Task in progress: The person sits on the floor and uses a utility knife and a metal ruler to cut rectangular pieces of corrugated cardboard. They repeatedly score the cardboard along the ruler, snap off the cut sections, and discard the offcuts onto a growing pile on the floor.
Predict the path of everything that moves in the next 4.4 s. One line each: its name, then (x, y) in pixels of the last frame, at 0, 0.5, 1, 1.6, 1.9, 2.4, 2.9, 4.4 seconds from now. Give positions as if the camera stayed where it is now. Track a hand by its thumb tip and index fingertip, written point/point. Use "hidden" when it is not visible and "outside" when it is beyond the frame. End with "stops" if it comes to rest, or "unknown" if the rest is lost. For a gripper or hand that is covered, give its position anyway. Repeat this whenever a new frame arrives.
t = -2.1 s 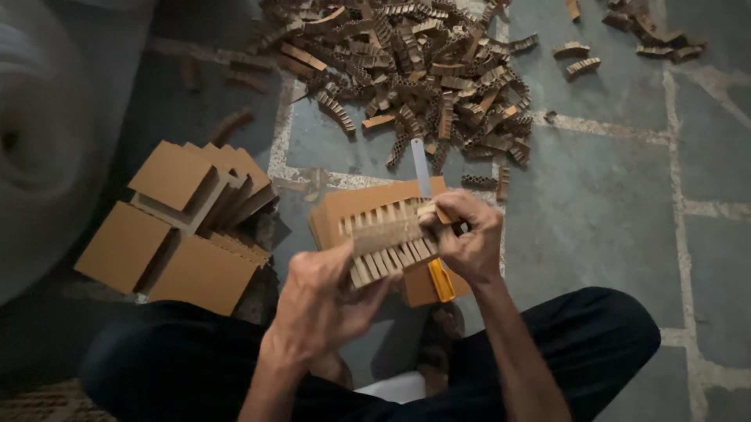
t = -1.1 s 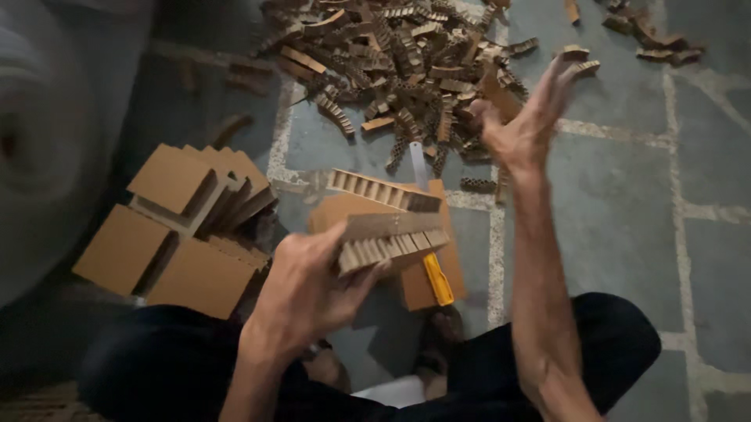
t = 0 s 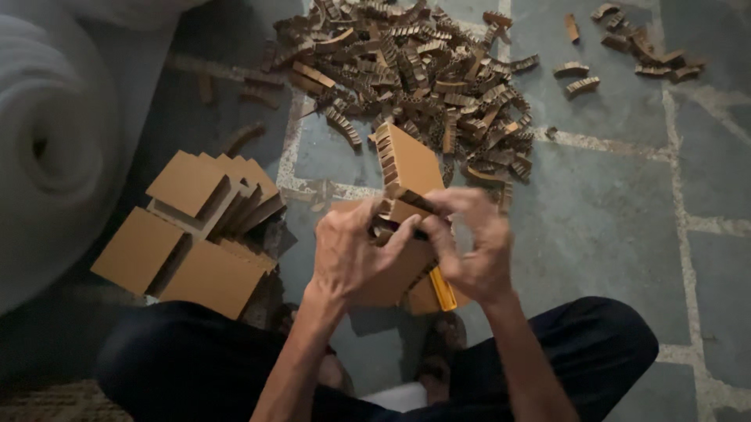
yellow utility knife: (442, 288) (442, 288) (442, 288) (442, 288) (442, 288) (426, 258) (400, 228) (402, 244)
grooved folding honeycomb cardboard piece: (399, 217) (375, 235) (348, 190) (167, 235) stops
L-shaped cardboard sheet: (422, 287) (422, 287) (422, 287) (422, 287) (422, 287) (422, 287) (390, 243) (382, 238)
left hand: (415, 219)/(395, 203) (427, 274)/(412, 248) (349, 236)/(316, 149) (155, 228)/(100, 174) (184, 248)/(140, 207) (305, 217)/(307, 153) (372, 267)/(367, 201) (367, 267)/(368, 203)
right hand: (438, 209)/(443, 187) (433, 212)/(427, 200) (439, 178)/(442, 126) (227, 277)/(228, 255) (238, 279)/(245, 254) (414, 259)/(429, 237) (400, 222)/(401, 213) (399, 238)/(397, 240)

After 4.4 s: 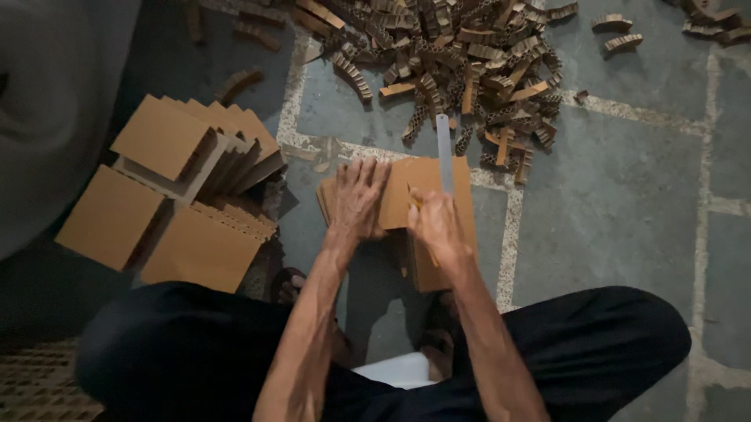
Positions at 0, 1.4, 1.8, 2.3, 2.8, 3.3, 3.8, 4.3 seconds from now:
yellow utility knife: (418, 209) (418, 237) (419, 253) (428, 229) (419, 200) (419, 229) (465, 288) hidden
left hand: (379, 232)/(384, 162) (381, 227)/(385, 162) (383, 229)/(386, 160) (379, 231)/(383, 161) (381, 226)/(384, 160) (376, 232)/(385, 163) (391, 239)/(379, 160) (314, 178)/(319, 169)
right hand: (416, 202)/(414, 204) (416, 242)/(415, 233) (415, 252)/(414, 244) (424, 214)/(430, 199) (411, 180)/(412, 169) (416, 228)/(415, 216) (450, 264)/(463, 250) (436, 199)/(429, 200)

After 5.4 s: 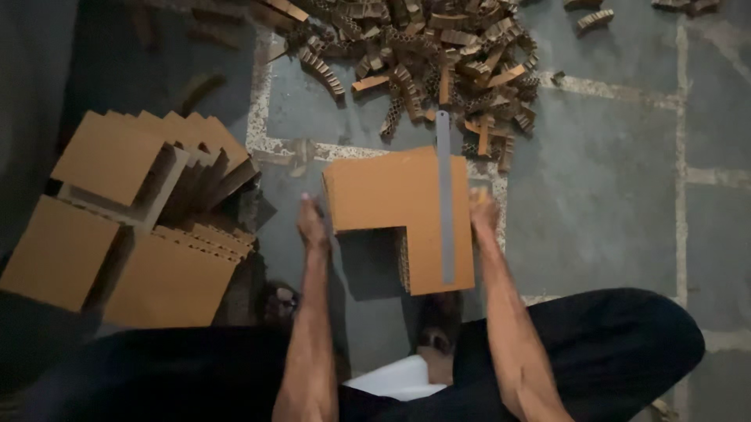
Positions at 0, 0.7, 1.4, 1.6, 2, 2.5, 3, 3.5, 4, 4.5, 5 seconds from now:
yellow utility knife: (480, 199) (430, 262) (439, 308) stops
metal ruler: (446, 197) (435, 199) (411, 221) stops
left hand: (303, 181)/(320, 195) (408, 239)/(400, 160) (406, 248)/(406, 167) stops
right hand: (467, 184)/(470, 189) (421, 260)/(426, 237) (423, 297)/(427, 289) (423, 297)/(426, 281) stops

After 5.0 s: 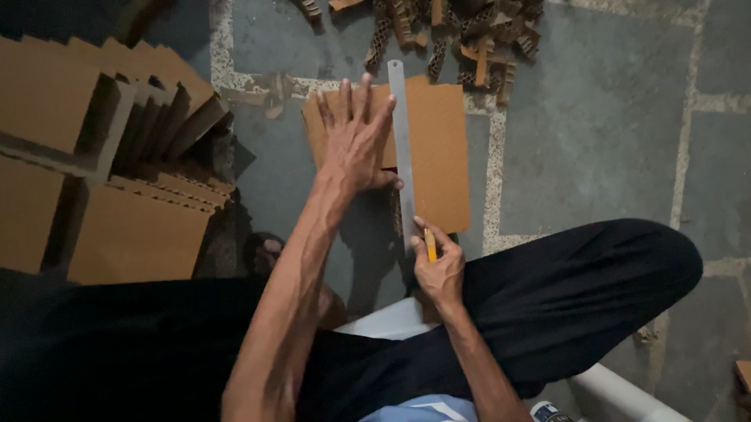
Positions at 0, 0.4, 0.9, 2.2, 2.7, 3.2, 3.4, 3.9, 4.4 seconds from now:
yellow utility knife: (431, 246) (431, 246) (431, 247) (422, 135) (423, 134) (437, 246) (441, 284) (429, 257) (462, 257)
metal ruler: (404, 156) (403, 155) (401, 157) (402, 161) (401, 161) (400, 158) (400, 158) (402, 157) (447, 148)
left hand: (399, 194)/(390, 96) (396, 199)/(389, 96) (396, 198)/(389, 97) (387, 182)/(392, 103) (387, 194)/(391, 107) (391, 199)/(390, 98) (393, 198)/(387, 95) (393, 198)/(388, 98) (371, 174)/(375, 85)
right hand: (414, 239)/(417, 218) (417, 239)/(419, 218) (416, 239)/(419, 219) (415, 125)/(416, 108) (417, 125)/(411, 103) (431, 242)/(427, 216) (432, 278)/(428, 252) (413, 246)/(434, 230) (448, 227)/(466, 221)

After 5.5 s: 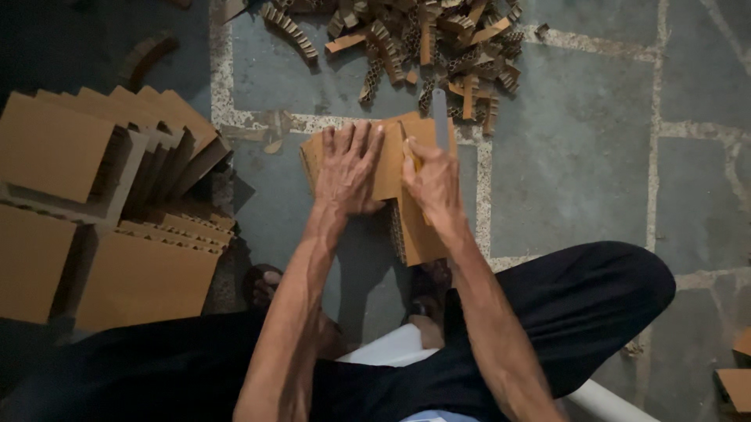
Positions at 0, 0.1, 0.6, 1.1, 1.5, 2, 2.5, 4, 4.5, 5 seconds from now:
yellow utility knife: (412, 159) (416, 157) (432, 258) (434, 283) (423, 286) (440, 279) (402, 172) (460, 274) (447, 253) (388, 169)
metal ruler: (444, 147) (444, 147) (444, 147) (444, 147) (444, 147) (444, 147) (444, 147) (467, 158) (423, 158) (423, 133)
L-shaped cardboard sheet: (395, 176) (395, 176) (399, 175) (398, 174) (398, 176) (396, 174) (389, 178) (387, 175) (366, 181) (363, 184)
left hand: (378, 205)/(377, 125) (379, 209)/(376, 125) (373, 204)/(376, 128) (375, 206)/(376, 127) (376, 201)/(376, 128) (375, 205)/(371, 127) (362, 183)/(367, 125) (414, 221)/(322, 184) (374, 250)/(374, 194) (375, 266)/(367, 203)
right hand: (409, 152)/(409, 150) (408, 147)/(414, 159) (432, 258)/(424, 242) (429, 284)/(428, 261) (419, 285)/(422, 260) (433, 266)/(435, 239) (395, 162)/(397, 143) (450, 252)/(459, 243) (438, 236)/(451, 216) (382, 161)/(385, 141)

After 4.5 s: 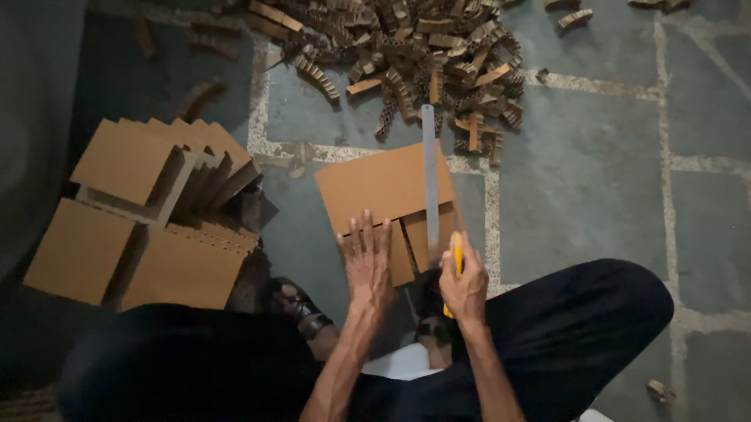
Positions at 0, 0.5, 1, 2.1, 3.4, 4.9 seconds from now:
yellow utility knife: (454, 270) (398, 189) (392, 182) (443, 244) (425, 254) (424, 255)
metal ruler: (431, 182) (430, 158) (430, 158) (433, 178) (399, 200) (397, 199)
left hand: (385, 267)/(385, 212) (386, 282)/(379, 221) (388, 292)/(379, 227) (394, 238)/(370, 188) (397, 232)/(374, 165) (398, 234)/(389, 175)
right hand: (445, 252)/(457, 235) (392, 182)/(395, 165) (390, 185)/(389, 169) (427, 222)/(445, 216) (411, 246)/(417, 236) (409, 247)/(416, 236)

